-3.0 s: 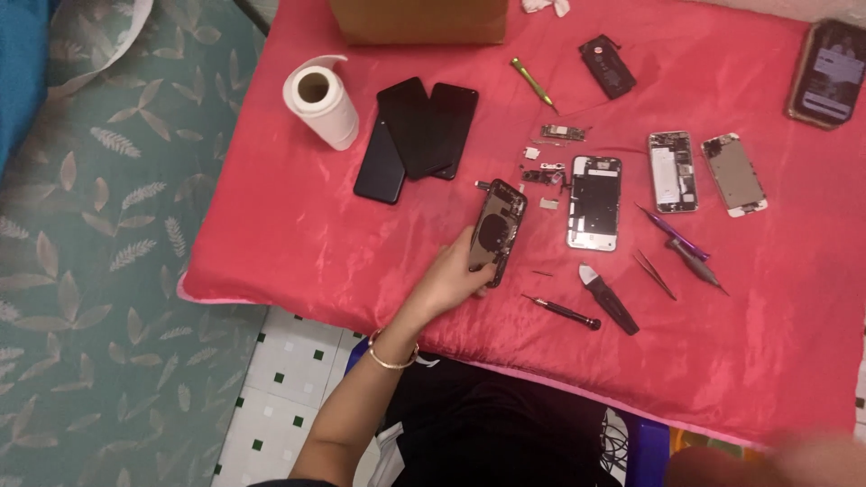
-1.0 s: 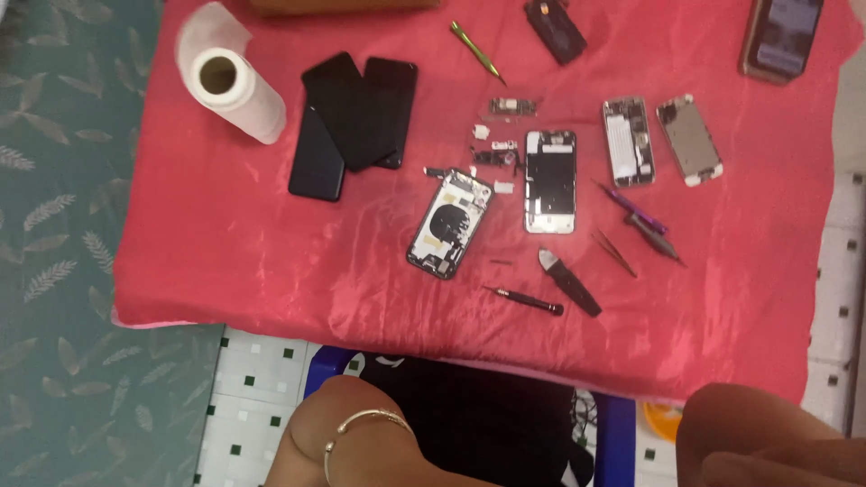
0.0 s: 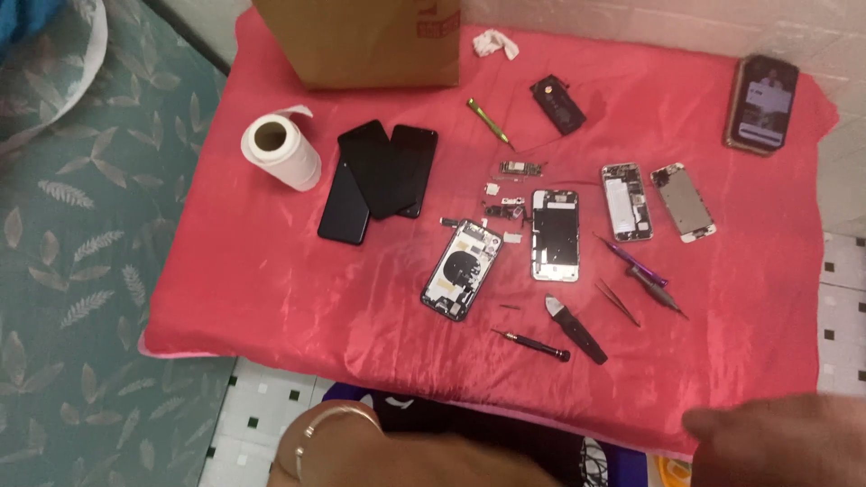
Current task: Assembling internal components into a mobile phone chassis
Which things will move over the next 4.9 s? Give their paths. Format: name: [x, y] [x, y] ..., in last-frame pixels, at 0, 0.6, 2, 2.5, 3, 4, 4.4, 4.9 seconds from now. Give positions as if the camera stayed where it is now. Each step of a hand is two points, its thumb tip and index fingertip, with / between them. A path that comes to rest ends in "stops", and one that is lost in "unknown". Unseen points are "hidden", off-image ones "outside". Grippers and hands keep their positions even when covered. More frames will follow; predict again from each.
small square silver component: [492, 188] [492, 188] [492, 188] [492, 188] [492, 188] [471, 207] [500, 282] [480, 297]
left hand: outside/[545, 419] [411, 278]/[414, 268] [434, 292]/[434, 276] [441, 303]/[450, 296] [529, 456]/[543, 470] [399, 302]/[408, 289] [426, 300]/[435, 286] [434, 306]/[444, 292]
right hand: [701, 486]/outside [482, 305]/[475, 290] [501, 309]/[496, 284] [533, 308]/[533, 286] [514, 253]/[513, 236] [462, 218]/[461, 211] [496, 282]/[481, 271] [476, 302]/[478, 282]

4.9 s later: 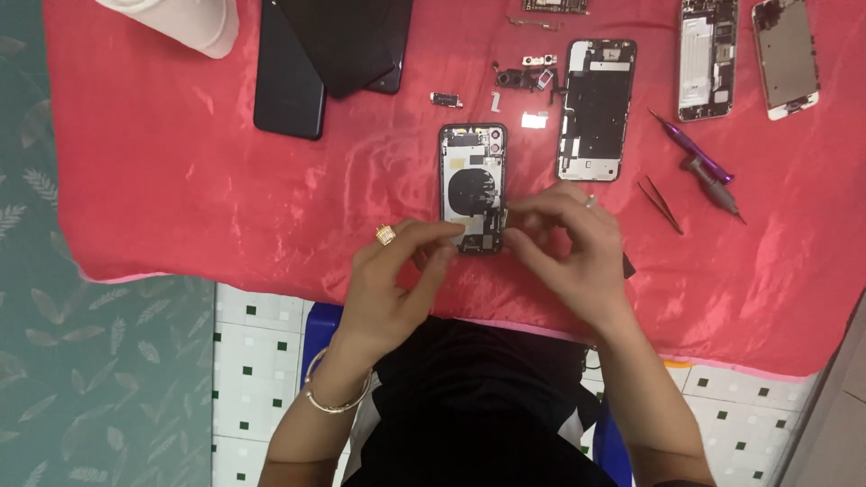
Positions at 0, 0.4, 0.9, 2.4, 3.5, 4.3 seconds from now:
small square silver component: [505, 218] [491, 232] [546, 168] [535, 32] stops
small black rectangular vibration motor: [445, 99] [445, 99] [445, 99] [445, 99] [445, 110] [484, 165]
left hand: [448, 251]/[462, 232] [469, 248]/[478, 228] [443, 237]/[448, 212] [456, 208]/[435, 211] [451, 113]/[444, 101] [488, 185]/[487, 169]
right hand: [505, 235]/[509, 208] [507, 243]/[501, 223] [549, 184]/[554, 165] [566, 227]/[575, 216] [577, 279]/[589, 262] [578, 254]/[587, 221]

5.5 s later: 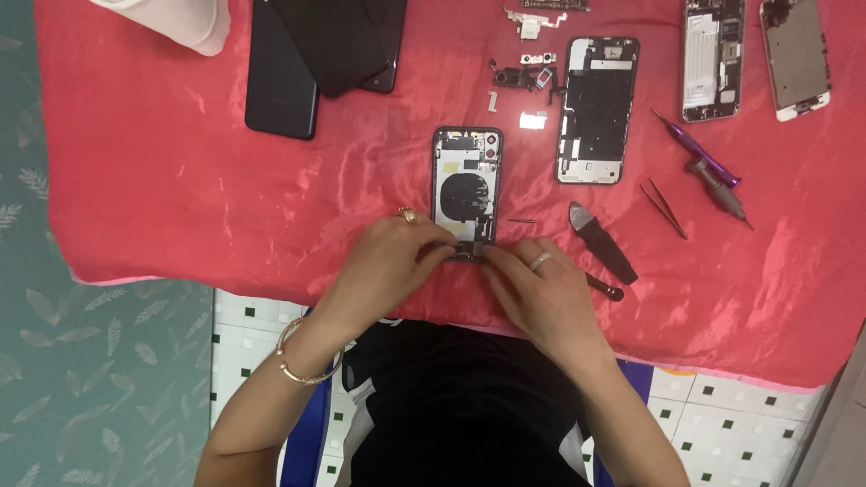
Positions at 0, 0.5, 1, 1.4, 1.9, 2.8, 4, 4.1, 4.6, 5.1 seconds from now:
small black speaker module: hidden hidden hidden hidden hidden hidden [461, 249] [468, 244] [522, 236] [581, 226]
left hand: [447, 250]/[455, 246] [452, 255]/[458, 245] [453, 251]/[455, 243] [452, 250]/[456, 243] [453, 248]/[449, 241] [452, 248]/[449, 246] [446, 252]/[444, 246] [445, 252]/[444, 247] [433, 245]/[430, 228] [451, 242]/[453, 210]
right hand: [486, 264]/[486, 256] [483, 258]/[480, 252] [484, 252]/[477, 244] [483, 259]/[475, 256] [477, 257]/[468, 245] [475, 270]/[467, 253] [478, 255]/[479, 246] [487, 247]/[487, 236] [523, 243]/[524, 230] [488, 247]/[491, 216]

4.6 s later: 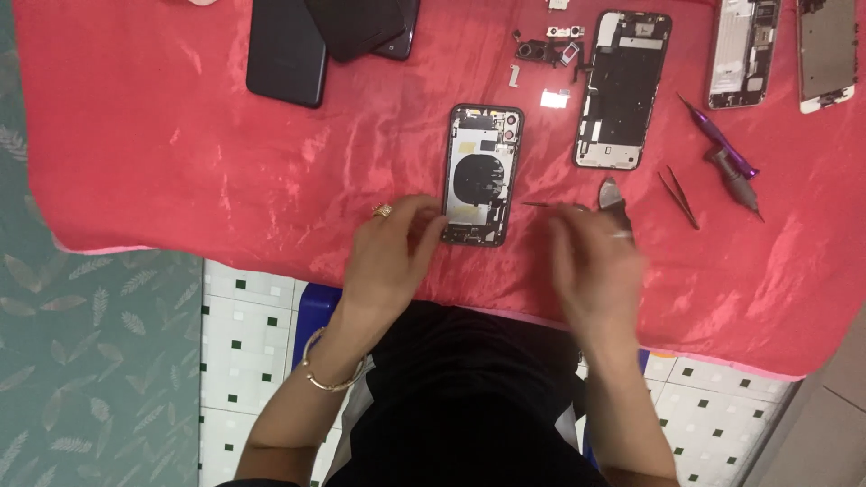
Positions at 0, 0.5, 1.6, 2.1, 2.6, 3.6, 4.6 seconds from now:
black phone chassis with charging coil: [480, 174] [481, 184] [564, 149] [580, 178] [576, 178] [580, 206] [592, 201]
small black speaker module: [554, 217] [619, 210] [619, 210] hidden hidden hidden hidden
left hand: [447, 223]/[444, 205] [468, 221]/[470, 187] [564, 252]/[560, 157] [569, 278]/[565, 181] [559, 285]/[557, 195] [542, 296]/[557, 236] [547, 310]/[539, 260]
right hand: [541, 224]/[543, 210] [505, 227]/[510, 195] [578, 278]/[632, 195] [584, 284]/[616, 226] [582, 291]/[609, 229] [582, 297]/[608, 239] [583, 301]/[607, 241]

